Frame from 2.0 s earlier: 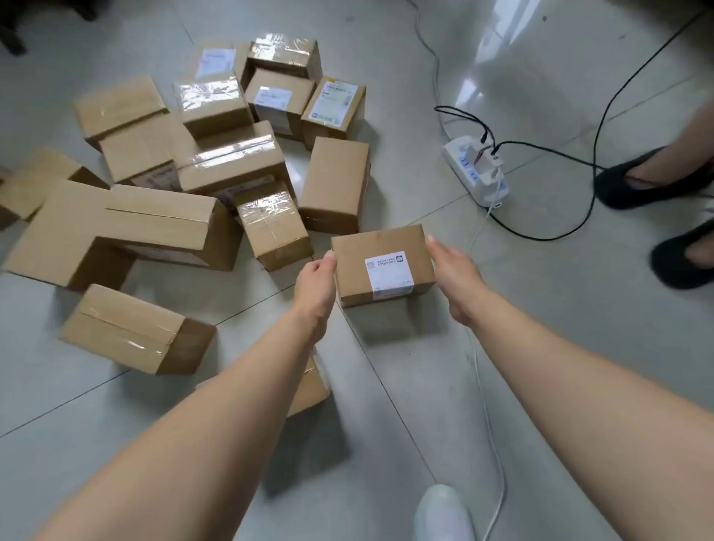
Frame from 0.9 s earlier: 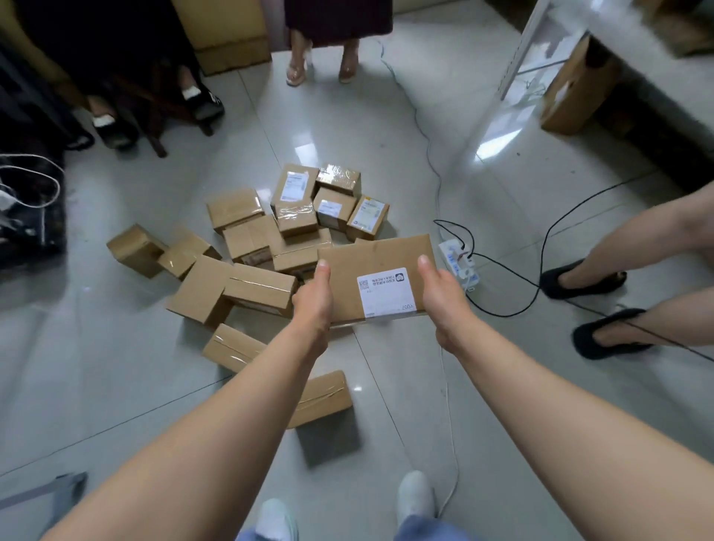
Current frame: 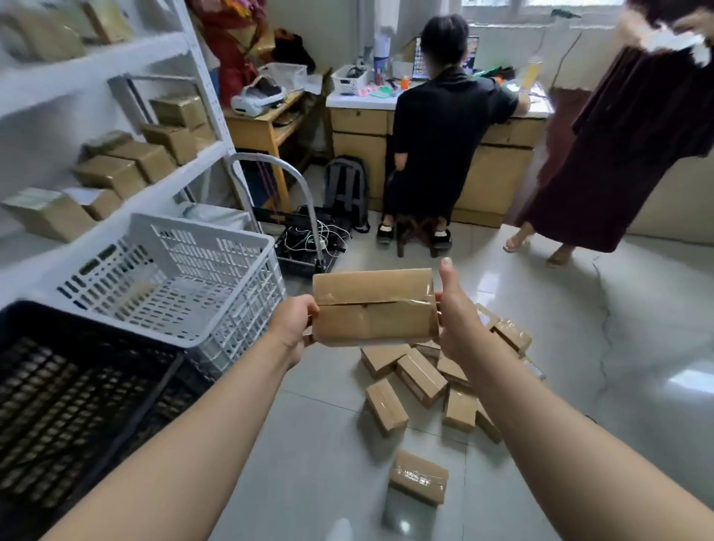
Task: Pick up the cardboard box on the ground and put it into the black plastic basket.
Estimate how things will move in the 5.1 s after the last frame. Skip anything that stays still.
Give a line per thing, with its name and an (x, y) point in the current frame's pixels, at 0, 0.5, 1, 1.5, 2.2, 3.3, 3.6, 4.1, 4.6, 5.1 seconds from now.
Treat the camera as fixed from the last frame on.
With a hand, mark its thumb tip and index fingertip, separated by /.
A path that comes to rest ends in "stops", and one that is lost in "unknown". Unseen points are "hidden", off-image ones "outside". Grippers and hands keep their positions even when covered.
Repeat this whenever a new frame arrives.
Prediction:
cardboard box marked 2617: (373, 306) (216, 305) (39, 298) outside (5, 441) outside outside stops
left hand: (313, 313)/(320, 306) (143, 304)/(155, 310) outside outside outside/(7, 457) outside outside (76, 161)/(103, 170) (364, 212)/(377, 229) (458, 300)/(461, 315)
right hand: (443, 258)/(417, 293) (256, 255)/(256, 265) (84, 257)/(83, 257) outside (4, 413)/outside outside outside (133, 175)/(130, 190) (445, 242)/(433, 250) (524, 338)/(510, 343)

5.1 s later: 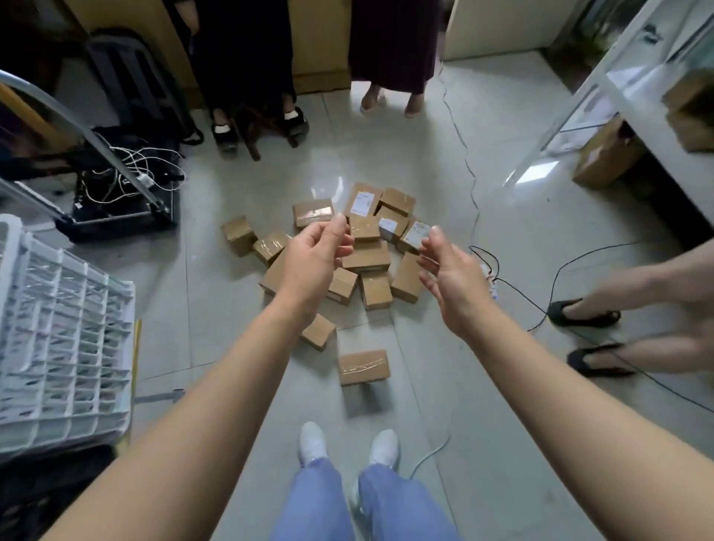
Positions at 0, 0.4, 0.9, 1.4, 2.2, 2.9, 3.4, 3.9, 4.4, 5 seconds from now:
cardboard box marked 2618: (364, 367) (364, 367) (364, 367) (368, 349) (227, 186) outside outside outside outside outside
left hand: (340, 215)/(352, 233) (343, 290)/(348, 302) (343, 351)/(343, 361) (342, 334)/(348, 343) (139, 176)/(154, 198) outside outside outside outside outside
right hand: (431, 229)/(418, 242) (394, 293)/(391, 302) (385, 342)/(386, 351) (388, 325)/(385, 341) (300, 143)/(302, 173) outside outside outside outside outside

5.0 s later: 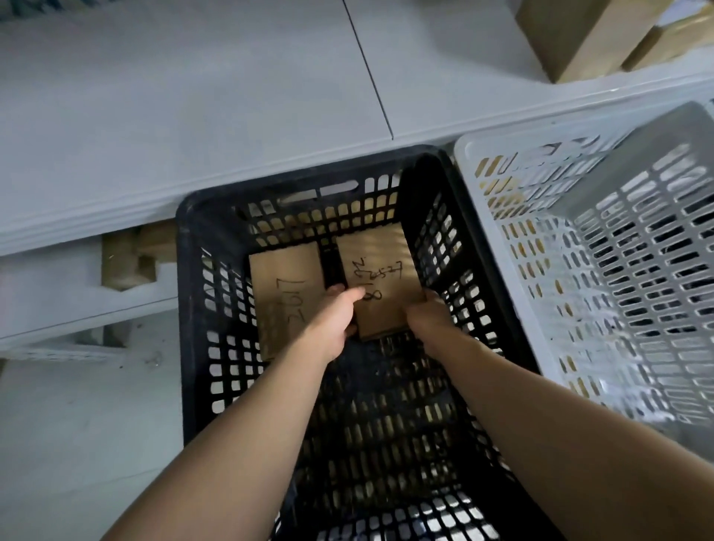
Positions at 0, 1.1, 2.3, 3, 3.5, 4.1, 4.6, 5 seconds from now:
left hand: (364, 289)/(350, 285) (567, 66)/(539, 79) unknown
right hand: (408, 304)/(412, 292) outside/(669, 111) unknown

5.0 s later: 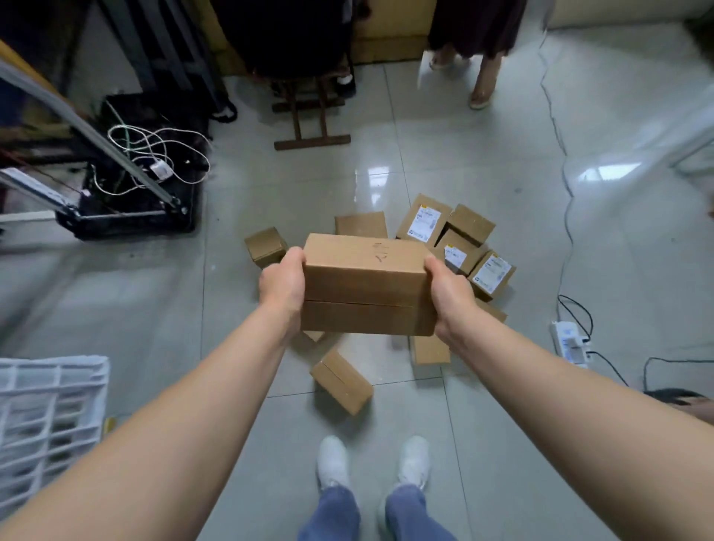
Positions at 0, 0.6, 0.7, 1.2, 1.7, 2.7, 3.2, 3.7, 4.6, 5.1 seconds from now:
cardboard box marked 2612: (367, 284) outside hidden hidden hidden outside outside outside hidden hidden
right hand: (423, 258)/(418, 272) (246, 91)/(253, 152) unknown

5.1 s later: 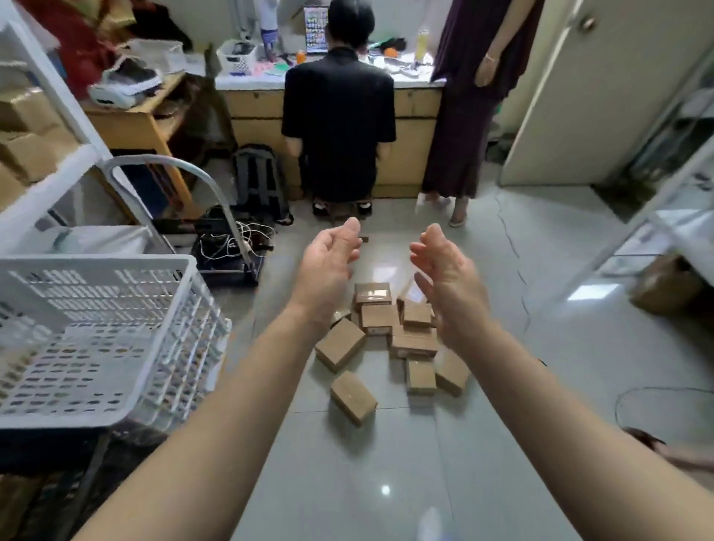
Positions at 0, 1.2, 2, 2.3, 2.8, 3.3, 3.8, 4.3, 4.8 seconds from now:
cardboard box marked 2615: (414, 341) (414, 341) (414, 335) (416, 332) (422, 268) (430, 179) (439, 154) (399, 171) (128, 355)
left hand: (353, 220)/(362, 232) (409, 260)/(411, 268) (395, 323)/(387, 332) (395, 321)/(392, 331) (394, 259)/(393, 272) (376, 176)/(386, 188) (372, 183)/(377, 184) (314, 217)/(327, 220) outside/(20, 454)
right hand: (428, 223)/(411, 238) (452, 261)/(447, 272) (426, 327)/(432, 336) (429, 325)/(431, 334) (443, 260)/(439, 271) (461, 174)/(451, 187) (459, 144)/(446, 167) (389, 158)/(382, 181) (158, 267)/(164, 291)

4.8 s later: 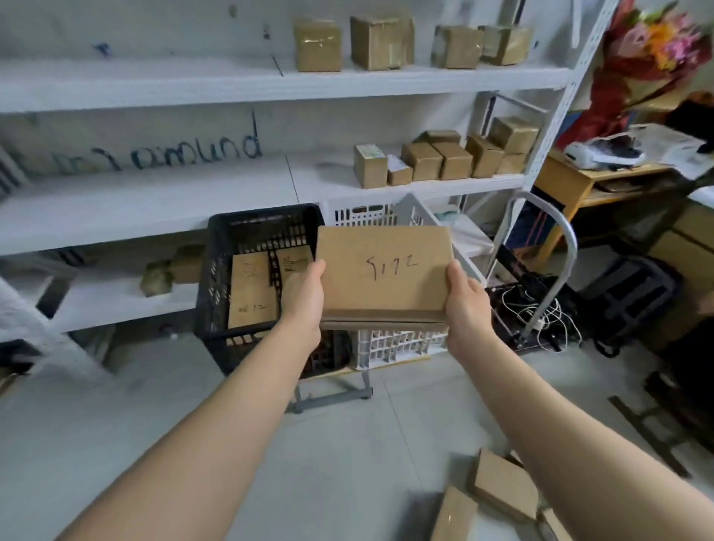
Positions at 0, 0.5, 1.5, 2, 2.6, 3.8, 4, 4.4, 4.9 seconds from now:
cardboard box marked 2615: (384, 276) (246, 237) (273, 237) (287, 256) (285, 232) (285, 232) hidden hidden hidden
left hand: (318, 262)/(326, 270) (221, 252)/(213, 259) (276, 286)/(274, 295) (286, 307)/(280, 316) (285, 282)/(285, 290) (474, 171)/(491, 190) (561, 215)/(583, 243) outside outside
right hand: (453, 262)/(441, 277) (313, 233)/(311, 240) (299, 254)/(318, 249) (316, 295)/(326, 290) (310, 278)/(319, 276) (496, 219)/(490, 215) (594, 296)/(598, 292) outside outside

